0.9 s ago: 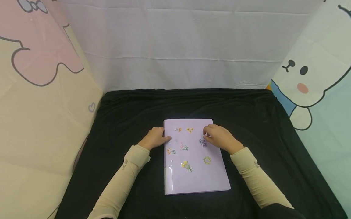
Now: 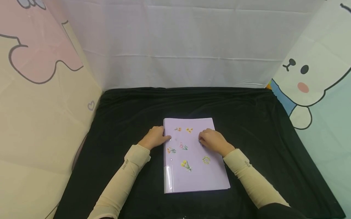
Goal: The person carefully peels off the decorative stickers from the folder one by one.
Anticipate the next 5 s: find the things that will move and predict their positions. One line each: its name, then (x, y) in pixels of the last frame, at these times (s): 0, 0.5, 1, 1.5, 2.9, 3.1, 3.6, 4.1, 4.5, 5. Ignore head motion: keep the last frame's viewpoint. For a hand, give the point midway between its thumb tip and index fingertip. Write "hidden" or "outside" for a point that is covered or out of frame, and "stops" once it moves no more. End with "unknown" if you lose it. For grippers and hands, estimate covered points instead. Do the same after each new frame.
right hand: (200, 140) (202, 138) (230, 130) (237, 130) (192, 128) stops

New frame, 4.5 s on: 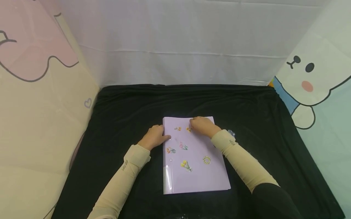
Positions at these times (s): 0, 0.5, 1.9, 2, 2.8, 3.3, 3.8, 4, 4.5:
yellow blossom sticker: (189, 130) (189, 129) (190, 129) (191, 128) (229, 121) stops
right hand: (192, 125) (192, 127) (194, 126) (196, 125) (235, 120) (235, 120) (206, 119) (194, 120) (178, 128)

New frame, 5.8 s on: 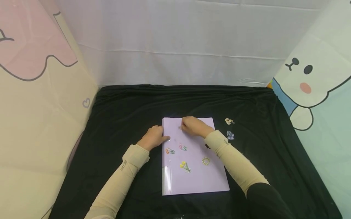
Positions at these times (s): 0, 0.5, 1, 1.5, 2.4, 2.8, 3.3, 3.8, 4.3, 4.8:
small orange flower sticker: (180, 127) (216, 125) (221, 126) stops
orange tulip sticker: (170, 151) (170, 151) (170, 151) (170, 151) (170, 151) (170, 151) (168, 151) (167, 151) (176, 142) (228, 133)
right hand: (182, 127) (218, 125) (227, 126) (218, 126) (172, 146) (169, 148) (169, 149) (168, 148) (177, 142) (229, 134)

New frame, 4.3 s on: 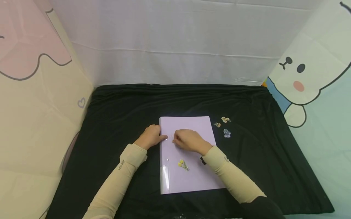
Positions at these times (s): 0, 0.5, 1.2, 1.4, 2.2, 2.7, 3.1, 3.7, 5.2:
orange tulip sticker: (174, 141) (225, 131) (242, 133) stops
pink tulip sticker: (180, 146) (180, 146) (180, 146) (180, 146) (180, 146) (180, 146) hidden hidden (224, 143)
right hand: (175, 141) (225, 132) (245, 132) (244, 131) (211, 132) (180, 141) (178, 142) (177, 143) (228, 140)

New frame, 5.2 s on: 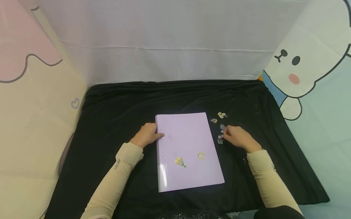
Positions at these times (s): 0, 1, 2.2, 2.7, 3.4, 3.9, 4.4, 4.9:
yellow bouquet sticker: (180, 162) (180, 162) (180, 162) (178, 163) (230, 149) (234, 150) stops
right hand: (225, 135) (225, 138) (180, 158) (180, 157) (235, 146) (239, 143) (215, 147) (200, 153)

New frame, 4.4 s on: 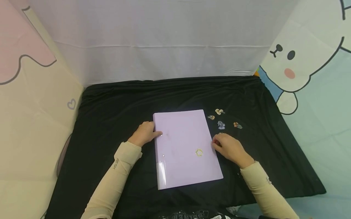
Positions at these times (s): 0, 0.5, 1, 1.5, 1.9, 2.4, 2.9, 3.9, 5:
yellow-green wreath sticker: (200, 153) (200, 153) (197, 153) (200, 148) (232, 138) (237, 138) (237, 138) (237, 138) hidden
left hand: (157, 132) (157, 132) (158, 132) (158, 132) (158, 132) (158, 132) (158, 132) (158, 132) (162, 116)
right hand: (213, 144) (198, 150) (198, 149) (202, 145) (235, 135) (244, 134) (232, 129) (201, 134) (204, 131)

